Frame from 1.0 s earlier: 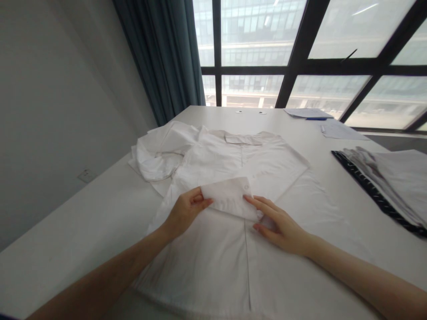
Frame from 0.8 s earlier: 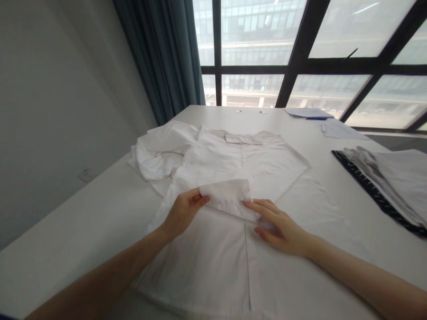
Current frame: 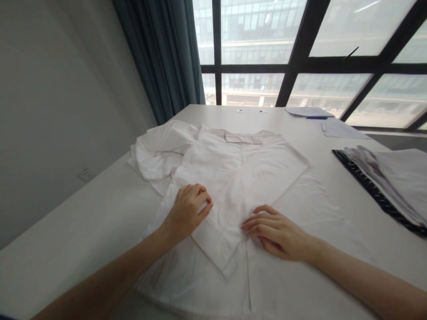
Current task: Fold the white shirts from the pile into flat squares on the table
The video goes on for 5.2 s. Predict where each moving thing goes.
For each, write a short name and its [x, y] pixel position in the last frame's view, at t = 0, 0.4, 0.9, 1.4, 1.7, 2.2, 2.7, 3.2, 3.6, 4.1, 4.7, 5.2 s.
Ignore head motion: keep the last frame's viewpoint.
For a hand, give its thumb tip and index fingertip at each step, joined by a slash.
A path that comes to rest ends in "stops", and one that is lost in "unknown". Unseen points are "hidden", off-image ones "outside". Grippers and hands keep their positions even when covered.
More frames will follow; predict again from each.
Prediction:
left hand: [209, 203]/[210, 204] [211, 205]/[208, 212] [211, 206]/[210, 212] [215, 208]/[208, 212] [214, 207]/[216, 198] [218, 222]/[231, 212] [227, 253]/[247, 232] [225, 253]/[247, 237] [223, 255]/[247, 237] [225, 256]/[247, 236] [230, 258]/[247, 234] [217, 218]/[228, 204]
right hand: [259, 238]/[248, 242] [256, 245]/[241, 245] [260, 250]/[242, 248] [250, 235]/[242, 229] [254, 232]/[246, 230] [254, 221]/[243, 216] [268, 200]/[258, 187] [260, 173]/[253, 164] [265, 153]/[264, 147] [273, 145]/[274, 142] [279, 176]/[273, 167] [295, 168]/[290, 163]

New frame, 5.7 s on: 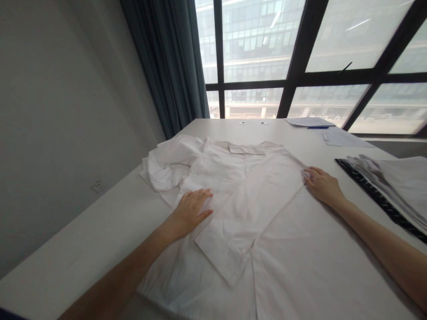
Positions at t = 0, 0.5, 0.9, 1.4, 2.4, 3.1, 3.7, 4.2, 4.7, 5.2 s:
left hand: [210, 209]/[213, 196] [196, 205]/[193, 188] [181, 186]/[180, 175] [172, 187]/[176, 181] [209, 212]/[229, 201] [201, 190]/[203, 176] [196, 164]/[201, 159] [194, 166]/[201, 160] [208, 171]/[214, 163] [211, 175]/[222, 168]
right hand: [306, 176]/[303, 171] [312, 177]/[306, 171] [311, 177]/[305, 172] [311, 177]/[306, 173] [254, 221]/[250, 211] [335, 175]/[335, 178] [340, 201]/[331, 199] [334, 221]/[321, 213] [327, 224]/[325, 217] [313, 244]/[314, 252]

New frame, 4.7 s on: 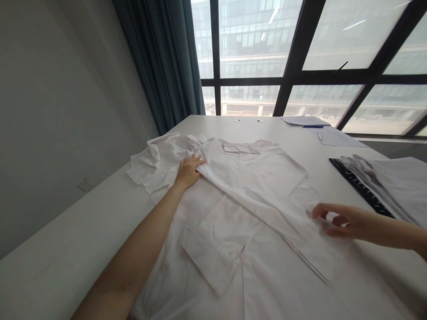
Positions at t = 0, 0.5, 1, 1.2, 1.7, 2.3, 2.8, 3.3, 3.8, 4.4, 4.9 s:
white long-sleeved shirt: [240, 211] [241, 211] [241, 211] [240, 211] [241, 212] [239, 208] [240, 199] [241, 196] [240, 197] [240, 204] [240, 205]
left hand: [200, 170]/[206, 161] [203, 174]/[215, 166] [196, 171]/[208, 162] [191, 165]/[201, 154] [251, 200]/[252, 183] [213, 165]/[210, 156] [207, 144]/[204, 140] [213, 145]/[211, 143] [221, 152]/[217, 146] [200, 153]/[197, 150] [199, 148]/[196, 148]
right hand: [320, 226]/[318, 219] [305, 247]/[306, 255] [292, 256]/[307, 273] [287, 241]/[277, 238] [279, 251]/[256, 236] [278, 255]/[256, 238] [272, 260]/[256, 237] [271, 258]/[255, 236] [278, 240]/[268, 216] [278, 239]/[265, 219] [274, 238]/[262, 217]

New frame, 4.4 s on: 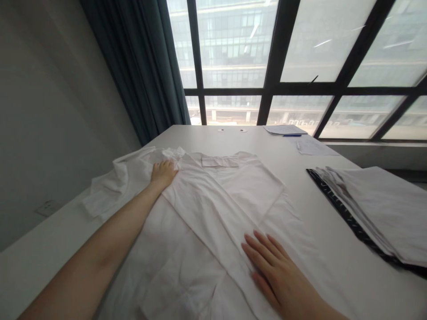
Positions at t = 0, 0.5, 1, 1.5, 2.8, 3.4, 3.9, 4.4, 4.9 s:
white long-sleeved shirt: [218, 228] [217, 229] [217, 229] [216, 234] stops
left hand: [178, 170]/[175, 166] [175, 165]/[173, 165] [197, 187]/[193, 178] [193, 197]/[195, 186] [236, 239]/[235, 241] [222, 223]/[224, 227] [215, 211]/[222, 208] [227, 241]/[235, 218] [216, 219]/[217, 197]
right hand: [254, 273]/[240, 248] [250, 271]/[238, 245] [250, 272]/[237, 245] [249, 285]/[234, 257] [255, 269]/[255, 274] [257, 276]/[234, 258] [257, 279]/[233, 262] stops

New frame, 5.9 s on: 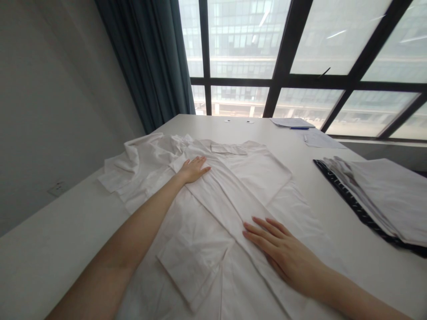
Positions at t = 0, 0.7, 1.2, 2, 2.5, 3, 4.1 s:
white long-sleeved shirt: [225, 213] [226, 215] [226, 207] [228, 205] [226, 211] [224, 215] [225, 217]
left hand: [209, 167]/[207, 159] [213, 164]/[209, 157] [208, 154]/[202, 149] [201, 149]/[202, 145] [190, 165]/[188, 157] [214, 194]/[219, 181] [230, 237]/[238, 209]
right hand: [266, 252]/[243, 236] [266, 252]/[243, 236] [267, 254]/[243, 235] [265, 250]/[241, 236] [267, 253]/[242, 235] [266, 252]/[245, 235] [266, 267]/[245, 249]

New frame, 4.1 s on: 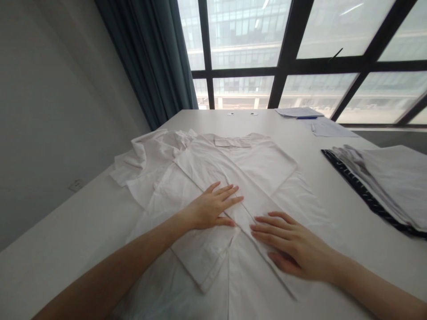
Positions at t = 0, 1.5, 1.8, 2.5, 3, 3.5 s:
left hand: [236, 225]/[243, 199] [200, 176]/[200, 166] [192, 173]/[191, 164] [186, 170]/[180, 161] [185, 166]/[181, 157] [194, 148]/[191, 149]
right hand: [271, 253]/[250, 236] [276, 222]/[263, 208] [276, 222]/[264, 208] [282, 213]/[276, 194] [292, 197]/[284, 192] [280, 145]/[281, 144]

